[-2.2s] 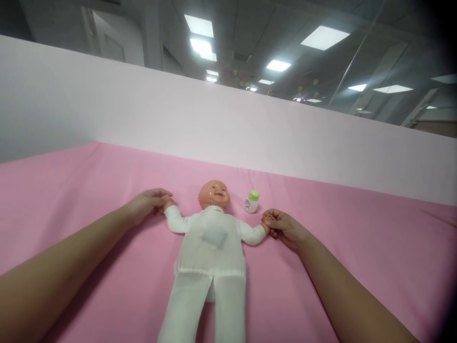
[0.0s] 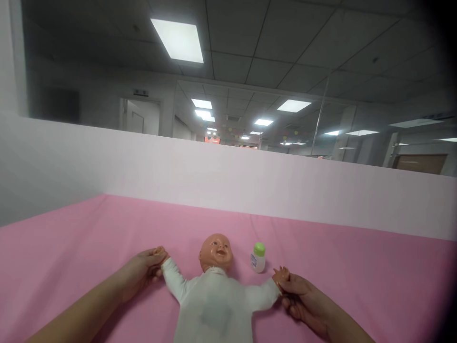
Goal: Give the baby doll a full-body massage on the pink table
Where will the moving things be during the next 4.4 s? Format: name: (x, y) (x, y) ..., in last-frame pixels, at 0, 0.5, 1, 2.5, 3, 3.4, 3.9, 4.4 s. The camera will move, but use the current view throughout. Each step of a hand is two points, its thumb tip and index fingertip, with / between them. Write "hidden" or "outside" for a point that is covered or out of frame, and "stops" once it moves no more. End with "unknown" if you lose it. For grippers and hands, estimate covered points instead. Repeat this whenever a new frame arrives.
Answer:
baby doll in white clothes: (215, 326) (218, 319) (219, 318) (217, 314) (215, 326) (217, 335) (218, 334) (217, 341)
left hand: (169, 252)/(165, 261) (198, 333)/(202, 325) (206, 315)/(209, 319) (206, 317)/(211, 308) (176, 255)/(167, 266) (179, 255)/(174, 262) outside/(211, 335) unknown
right hand: (276, 281)/(278, 285) (253, 337)/(246, 311) (245, 322)/(239, 313) unknown

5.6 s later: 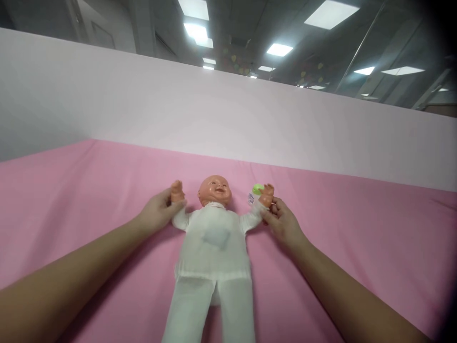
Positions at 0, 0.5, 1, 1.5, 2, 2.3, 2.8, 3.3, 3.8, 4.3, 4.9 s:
left hand: (186, 203)/(183, 200) (180, 196)/(176, 197) (201, 249)/(218, 237) (178, 193)/(174, 200) (177, 192)/(175, 197) (198, 239)/(209, 231) (191, 216)/(191, 207) (179, 202)/(175, 202) (195, 256)/(206, 239) (181, 201)/(175, 203) (174, 200)/(161, 199)
right hand: (261, 210)/(262, 199) (265, 207)/(271, 199) (243, 254)/(228, 241) (271, 201)/(269, 196) (266, 205)/(268, 199) (247, 249)/(237, 234) (260, 212)/(260, 201) unknown

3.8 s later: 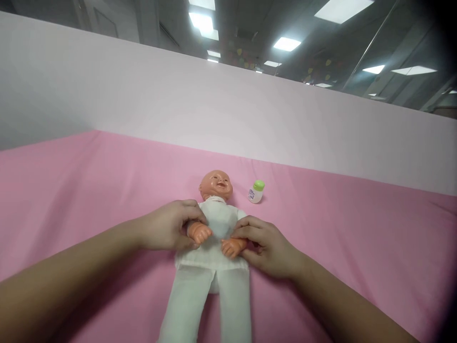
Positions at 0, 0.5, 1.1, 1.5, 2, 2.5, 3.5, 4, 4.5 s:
baby doll in white clothes: (215, 244) (215, 244) (216, 238) (216, 237) (217, 237) (225, 242) (222, 241) stops
left hand: (195, 245)/(206, 230) (182, 193)/(176, 195) (176, 193)/(163, 191) (175, 195)/(161, 192) (189, 223)/(205, 206) (184, 229)/(210, 207) (188, 208)/(201, 198) (208, 237)/(223, 215) (182, 183)/(173, 193)
right hand: (242, 250)/(230, 241) (265, 203)/(266, 192) (266, 202)/(268, 197) (264, 205)/(268, 200) (265, 203)/(272, 195) (266, 203)/(272, 196) (250, 218)/(251, 202) (245, 228)/(238, 214) (265, 201)/(267, 197)

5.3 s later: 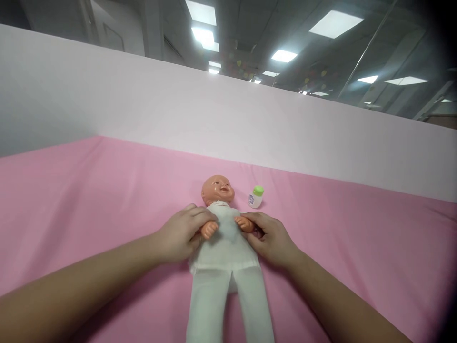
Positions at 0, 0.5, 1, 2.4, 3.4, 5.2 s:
baby doll in white clothes: (224, 245) (219, 245) (220, 239) (225, 228) stops
left hand: (206, 232)/(219, 225) (183, 196)/(181, 190) (175, 196)/(167, 183) (209, 248)/(227, 237) (213, 247)/(231, 229) unknown
right hand: (248, 230)/(239, 218) (267, 206)/(275, 197) unknown

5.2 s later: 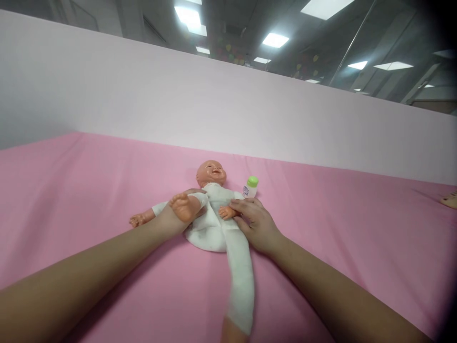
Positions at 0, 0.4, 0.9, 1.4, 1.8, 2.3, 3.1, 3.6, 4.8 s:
right hand: (238, 215)/(228, 204) (242, 211)/(239, 199) (263, 194)/(266, 191) (262, 195)/(266, 192) (262, 194)/(265, 191) (264, 193)/(267, 187) (253, 195)/(255, 183) (261, 193)/(263, 189) (258, 194)/(262, 191)

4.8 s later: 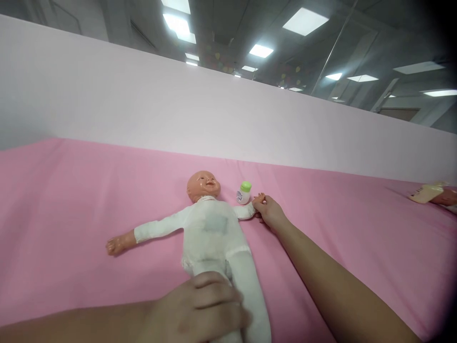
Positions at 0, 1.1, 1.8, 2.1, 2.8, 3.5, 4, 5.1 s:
left hand: outside outside/(252, 338) (216, 258)/(222, 232) (216, 262)/(225, 238) outside/(243, 314) (216, 263)/(226, 237) outside/(247, 331) (220, 296)/(233, 267)
right hand: (253, 201)/(256, 197) (254, 198)/(259, 187) (223, 238)/(231, 195) (222, 233)/(221, 202) (257, 203)/(263, 197) (231, 220)/(223, 202) (260, 195)/(259, 193) (233, 219)/(238, 193)

